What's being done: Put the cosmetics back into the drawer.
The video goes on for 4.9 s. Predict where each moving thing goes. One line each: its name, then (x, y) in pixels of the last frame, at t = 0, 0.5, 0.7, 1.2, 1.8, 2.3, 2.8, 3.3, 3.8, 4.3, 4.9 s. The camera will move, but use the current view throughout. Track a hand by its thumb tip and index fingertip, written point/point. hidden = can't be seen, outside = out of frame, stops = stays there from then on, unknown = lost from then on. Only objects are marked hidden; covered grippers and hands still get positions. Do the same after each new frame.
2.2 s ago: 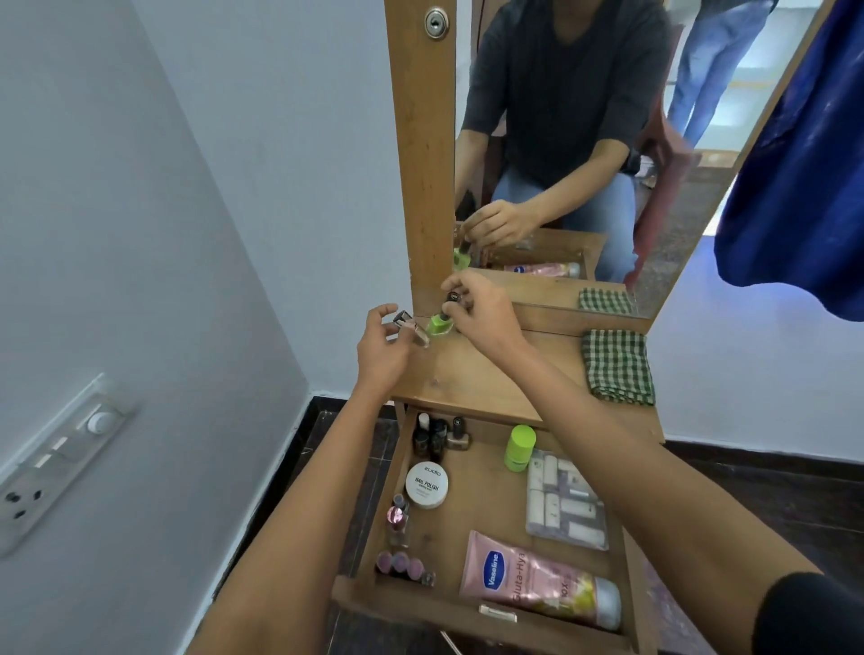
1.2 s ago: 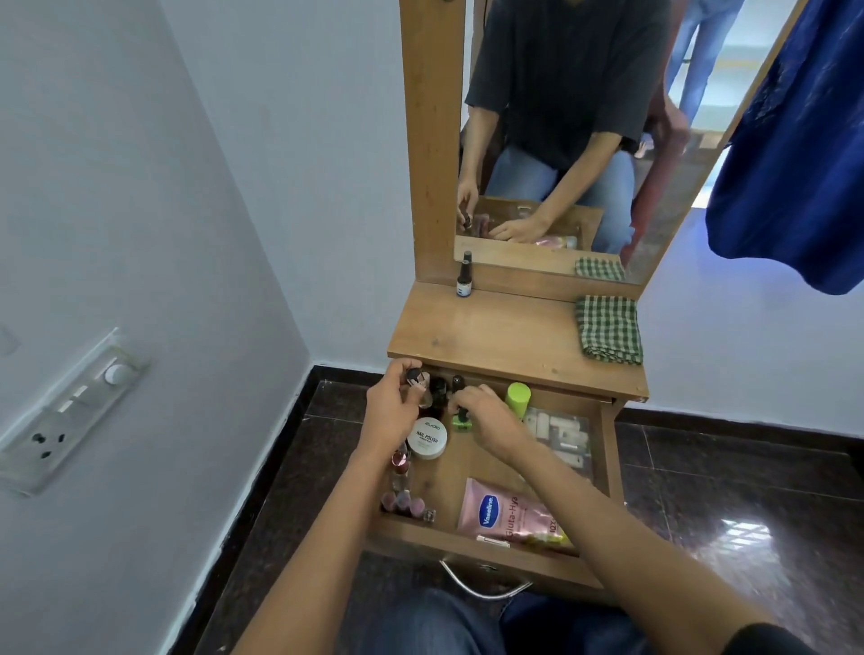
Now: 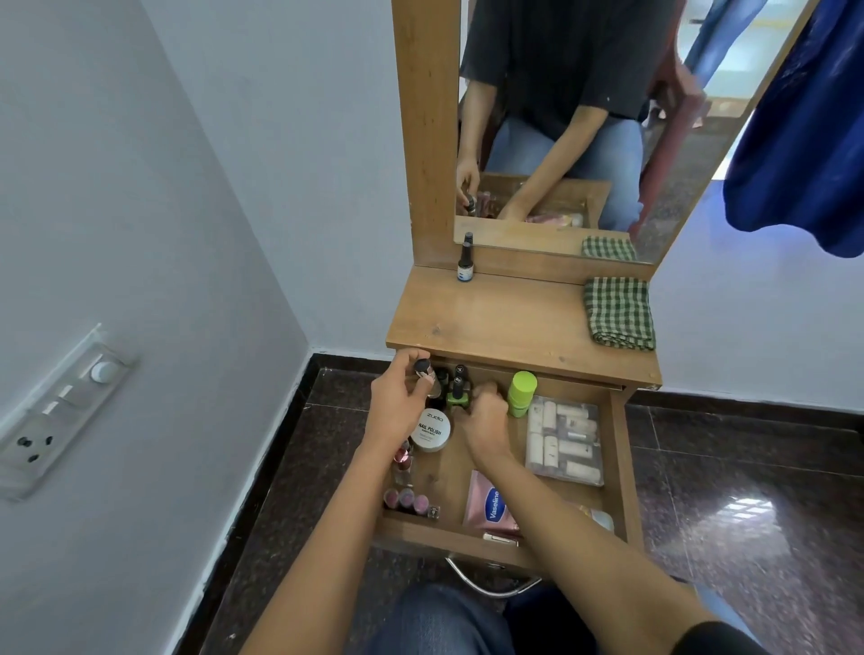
clear glitter nail polish bottle with black cap: (427, 375) (467, 388) (477, 403) (481, 394) (479, 387) stops
dark nail polish bottle with pale blue label: (466, 261) (466, 261) (466, 261) (466, 261) (466, 261) (466, 261) (465, 261) (469, 278) (481, 318) (482, 355) (490, 412)
left hand: (428, 376)/(428, 360) (469, 396)/(466, 368) (434, 377)/(430, 357) (421, 375)/(416, 357) (426, 372)/(422, 357) (449, 343)/(444, 327) (447, 325)/(442, 316) (439, 306)/(442, 303) (476, 305)/(469, 306) (479, 336)/(479, 336) (468, 395)/(483, 382)
right hand: (462, 410)/(472, 399) (461, 413)/(465, 398) (470, 424)/(480, 415) (480, 415)/(488, 405) (476, 408)/(479, 402) (497, 313)/(499, 296) (451, 278)/(469, 272) (448, 290)/(473, 284) (457, 340)/(486, 326) (472, 381)/(486, 357) (487, 434)/(493, 407)

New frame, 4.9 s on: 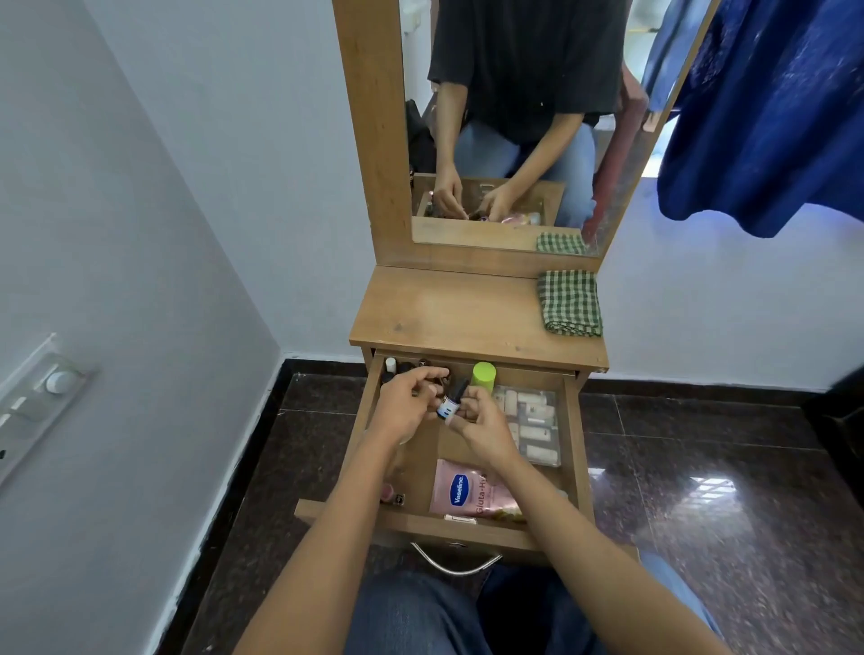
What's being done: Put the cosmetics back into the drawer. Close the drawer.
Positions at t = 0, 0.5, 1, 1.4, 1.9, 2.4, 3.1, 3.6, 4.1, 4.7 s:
dark nail polish bottle with pale blue label: (451, 401) (451, 406) (452, 404) (456, 408) (457, 407) (458, 400) (462, 384) stops
left hand: (431, 386)/(445, 373) (446, 393)/(445, 380) (442, 405)/(440, 386) (447, 418)/(444, 395) (446, 416)/(448, 396) (460, 414)/(458, 411) (456, 401)/(455, 398) (463, 447)/(474, 438) (474, 472)/(480, 465) (454, 540)/(454, 446)
right hand: (451, 423)/(456, 397) (463, 421)/(446, 396) (453, 421)/(457, 396) (458, 423)/(465, 405) (475, 425)/(469, 409) (510, 413)/(502, 402) (508, 411)/(503, 401) (503, 449)/(495, 435) (521, 496)/(503, 482) (503, 549)/(507, 475)

